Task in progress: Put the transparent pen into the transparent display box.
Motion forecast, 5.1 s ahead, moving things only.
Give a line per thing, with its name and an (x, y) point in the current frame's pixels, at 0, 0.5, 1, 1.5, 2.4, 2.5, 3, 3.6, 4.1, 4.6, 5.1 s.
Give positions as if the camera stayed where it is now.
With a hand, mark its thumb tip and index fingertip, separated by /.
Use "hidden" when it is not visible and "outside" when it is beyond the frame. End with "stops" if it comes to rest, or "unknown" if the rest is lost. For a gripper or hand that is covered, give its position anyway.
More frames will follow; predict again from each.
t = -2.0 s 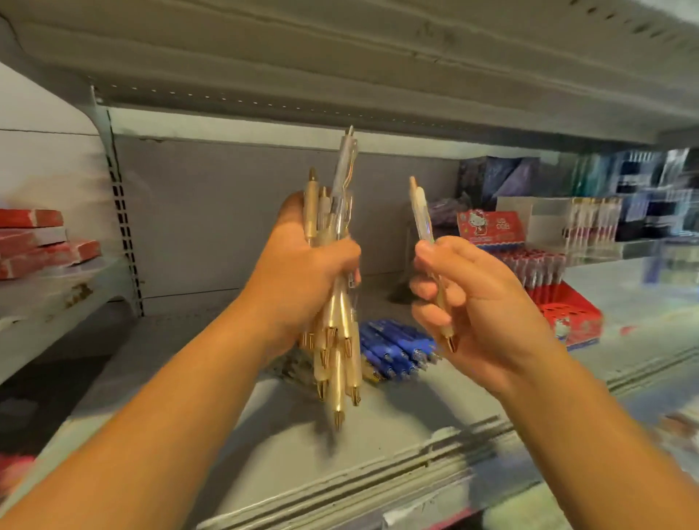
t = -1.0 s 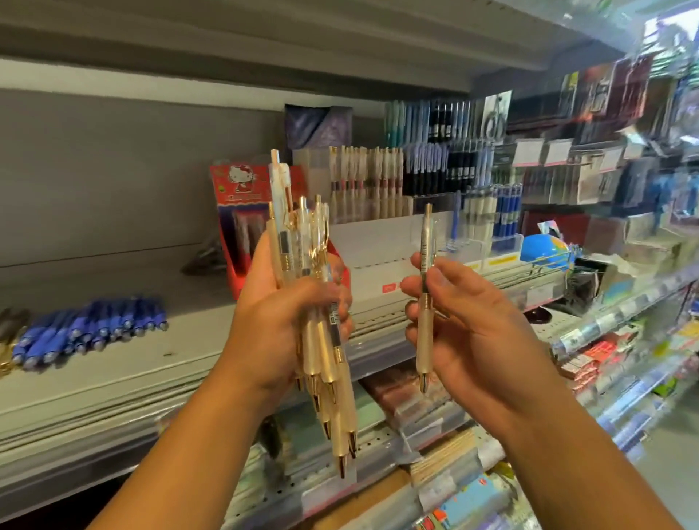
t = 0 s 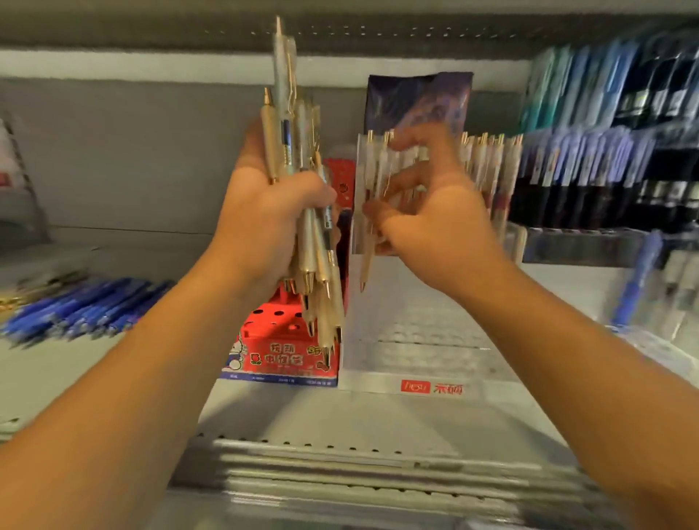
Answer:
bundle of transparent gold-trimmed pens: (306, 213) (318, 222) (326, 244) (326, 240) (328, 241) (324, 241) (321, 237) (320, 239) (320, 237) (335, 252) (335, 256)
transparent gold-trimmed pen: (374, 216) (364, 244) (362, 275) hidden hidden hidden (353, 285) stops
transparent gold-trimmed pen: hidden hidden hidden (334, 278) (354, 275) (360, 272) (384, 228) (377, 263) (373, 285) stops
left hand: (327, 196)/(310, 137) (339, 209)/(340, 151) (348, 227)/(352, 170) (350, 213)/(343, 159) (352, 220)/(351, 172) (351, 223)/(351, 174) (343, 218)/(339, 176) (342, 225)/(339, 183) (343, 223)/(342, 186) (361, 227)/(358, 184) (360, 237)/(369, 192)
right hand: (366, 205)/(387, 146) (357, 248)/(373, 201) (373, 248)/(366, 238) (341, 256)/(354, 218) (356, 262)/(341, 242) (359, 253)/(346, 233) (383, 222)/(400, 177) (373, 248)/(383, 206) (403, 261)/(374, 228) (337, 265)/(352, 221) (347, 276)/(354, 217)

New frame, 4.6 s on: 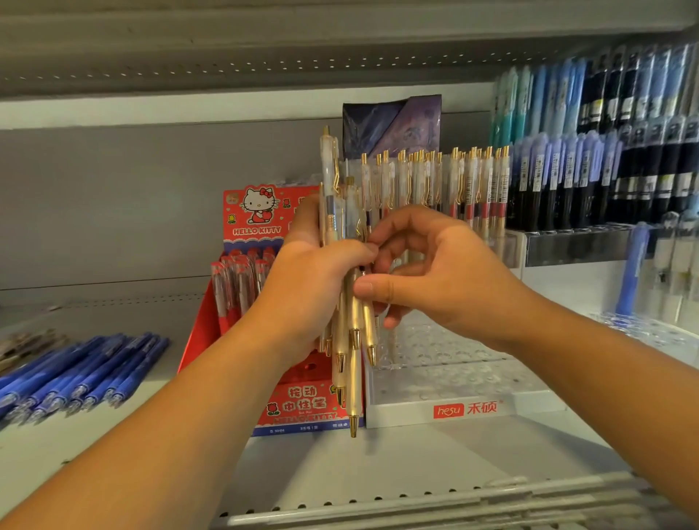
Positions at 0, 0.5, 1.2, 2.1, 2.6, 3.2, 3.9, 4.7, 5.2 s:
bundle of transparent gold-trimmed pens: (347, 279) (350, 283) (335, 275) (338, 275) (337, 276) (338, 275) (396, 263) (411, 261) (374, 244)
transparent gold-trimmed pen: (368, 295) (371, 296) (429, 235) (399, 262) (423, 261) (409, 306) stops
transparent gold-trimmed pen: hidden hidden hidden hidden hidden hidden (410, 246) (427, 265) (437, 247)
left hand: (372, 250)/(364, 206) (376, 260)/(377, 213) (352, 252)/(352, 220) (354, 255)/(356, 221) (356, 255)/(357, 218) (361, 250)/(359, 208) (431, 234)/(427, 180) (448, 226)/(444, 171) (398, 214)/(395, 181)
right hand: (358, 292)/(363, 245) (370, 302)/(364, 240) (421, 255)/(428, 148) (405, 241)/(418, 199) (410, 235)/(426, 199) (414, 281)/(399, 240) (419, 207)/(416, 208) (430, 211)/(430, 225) (439, 229)/(442, 225)

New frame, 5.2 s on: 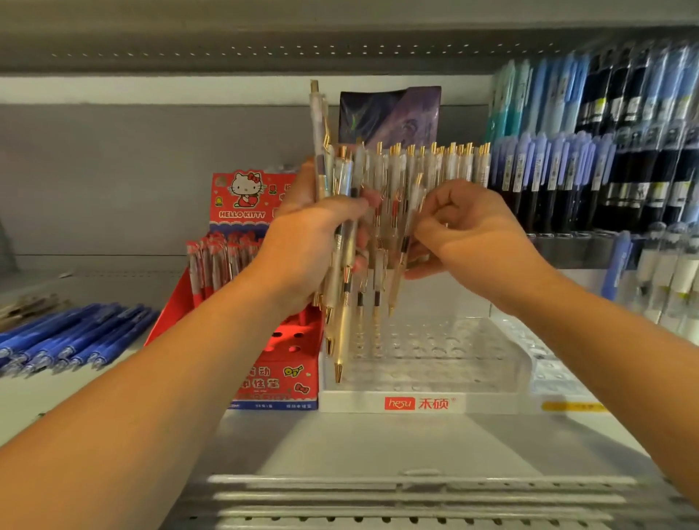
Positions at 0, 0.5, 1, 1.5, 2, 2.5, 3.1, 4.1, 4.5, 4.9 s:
bundle of transparent gold-trimmed pens: (336, 235) (333, 235) (334, 239) (345, 257) (357, 271) (346, 256) (342, 256) (345, 265) (350, 268) (357, 267)
transparent gold-trimmed pen: (406, 243) (394, 274) (394, 299) stops
transparent gold-trimmed pen: hidden hidden hidden (372, 230) (395, 246) (430, 233) (414, 288) (412, 298) stops
transparent gold-trimmed pen: hidden hidden hidden hidden hidden hidden hidden (354, 319) (359, 314) (370, 297)
left hand: (363, 207)/(359, 173) (356, 208)/(357, 162) (356, 210)/(359, 172) (377, 229)/(382, 202) (394, 254)/(403, 213) (375, 229)/(378, 192) (368, 226)/(377, 186) (378, 235)/(383, 199) (380, 241)/(393, 187) (385, 238)/(389, 194)
right hand: (409, 224)/(412, 220) (397, 255)/(394, 217) (392, 254)/(381, 245) (386, 233)/(383, 220) (407, 214)/(405, 220) (441, 204)/(447, 170) (423, 259)/(418, 246) (367, 250)/(374, 226) (359, 272)/(365, 241) (372, 267)/(367, 245)

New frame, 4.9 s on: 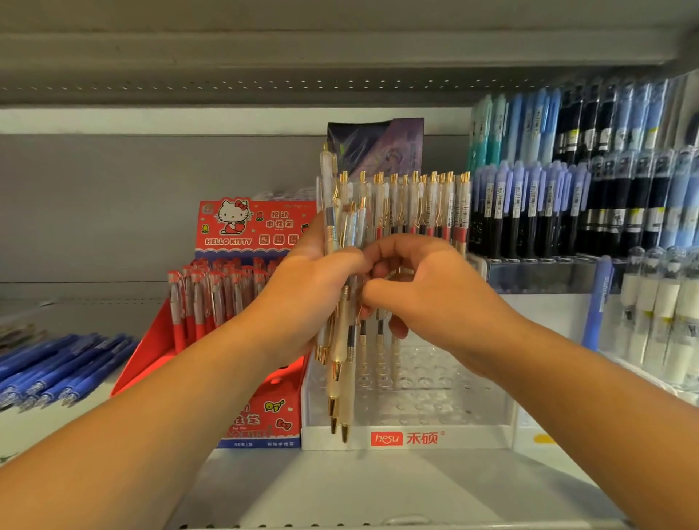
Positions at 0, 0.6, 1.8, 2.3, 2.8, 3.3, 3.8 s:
bundle of transparent gold-trimmed pens: (341, 295) (342, 286) (331, 283) (349, 290) (346, 291) (331, 278) (328, 277)
transparent gold-trimmed pen: (352, 328) (366, 324) (416, 325) stops
transparent gold-trimmed pen: hidden hidden hidden (362, 303) (375, 297) (446, 283) (434, 317)
left hand: (368, 266)/(372, 222) (363, 227)/(368, 216) (374, 250)/(380, 223) (412, 282)/(395, 242) (398, 250)/(399, 229) (372, 243)/(379, 223) (365, 239)/(378, 220)
right hand: (356, 295)/(351, 273) (360, 280)/(348, 263) (417, 291)/(418, 281) (390, 249)/(390, 225) (402, 247)/(410, 226) (453, 240)/(446, 210) (437, 281)/(415, 258)

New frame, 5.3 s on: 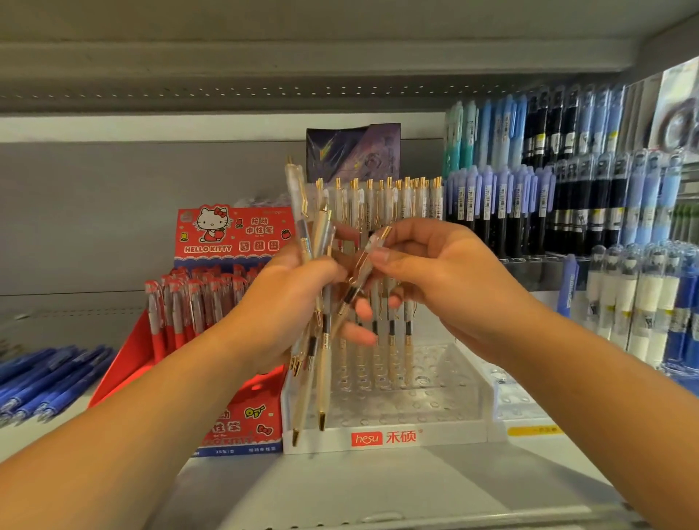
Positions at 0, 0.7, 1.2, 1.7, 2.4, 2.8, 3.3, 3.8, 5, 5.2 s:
bundle of transparent gold-trimmed pens: (313, 297) (304, 283) (304, 283) (309, 289) (311, 286) (311, 282) (306, 278) (304, 277) (294, 263) (281, 249)
transparent gold-trimmed pen: (357, 286) (431, 283) (428, 293) (425, 327) hidden hidden (425, 328) stops
transparent gold-trimmed pen: hidden hidden hidden hidden (318, 323) (328, 321) (400, 262) (459, 286) (435, 322) (435, 322)
transparent gold-trimmed pen: hidden hidden hidden hidden hidden hidden hidden hidden (310, 328) (304, 315)
left hand: (347, 266)/(358, 239) (335, 245)/(347, 230) (333, 246)/(349, 225) (339, 252)/(356, 231) (358, 251)/(359, 259) (348, 254)/(353, 253) (334, 262)/(347, 241) (325, 285)/(355, 248) (311, 261)/(330, 218) (297, 248)/(306, 207)
right hand: (368, 257)/(366, 253) (416, 247)/(437, 221) (417, 261)/(438, 249) (407, 306)/(427, 293) (345, 274)/(330, 237) (341, 281)/(351, 246) (431, 215)/(413, 198) (444, 241)/(470, 221) (373, 267)/(400, 270) (301, 305)/(331, 273)

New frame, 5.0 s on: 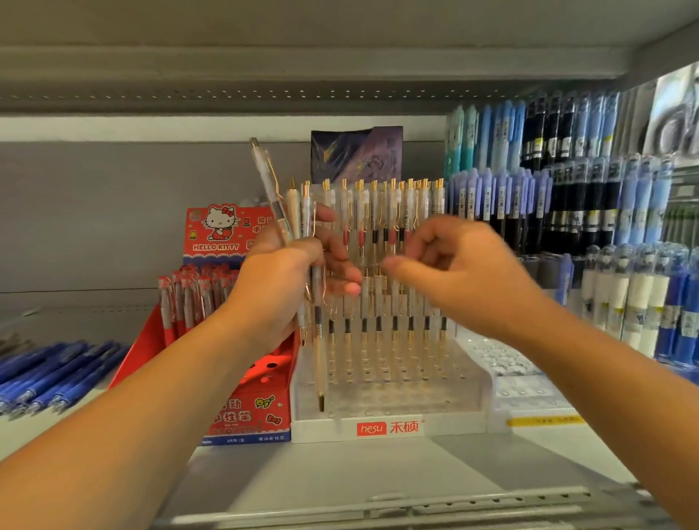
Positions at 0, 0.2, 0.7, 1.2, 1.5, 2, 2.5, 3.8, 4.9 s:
bundle of transparent gold-trimmed pens: (303, 260) (290, 247) (268, 221) (279, 222) (265, 212) (307, 243) (300, 238) (320, 240) (334, 263)
transparent gold-trimmed pen: (319, 322) (314, 309) (335, 302) (323, 301) (314, 324) (311, 339) stops
transparent gold-trimmed pen: hidden hidden (281, 232) (281, 235) (281, 237) (321, 262) (351, 253) (344, 325) (344, 340)
transparent gold-trimmed pen: hidden hidden (231, 184) (268, 191) (242, 178) (296, 211) (288, 211) (332, 219) (389, 257)
left hand: (319, 258)/(338, 217) (305, 246)/(315, 207) (297, 211)/(305, 192) (292, 180)/(306, 196) (280, 190)/(289, 204) (338, 220)/(349, 239) (327, 212)/(364, 229) (329, 216)/(352, 220) (349, 236)/(367, 212)
right hand: (380, 264)/(405, 268) (310, 300)/(338, 270) (334, 286)/(345, 238) (328, 285)/(328, 221) (316, 304)/(304, 264) (356, 224)/(350, 210) (382, 206)/(372, 209) (342, 290)/(329, 280) (392, 232)/(405, 202)

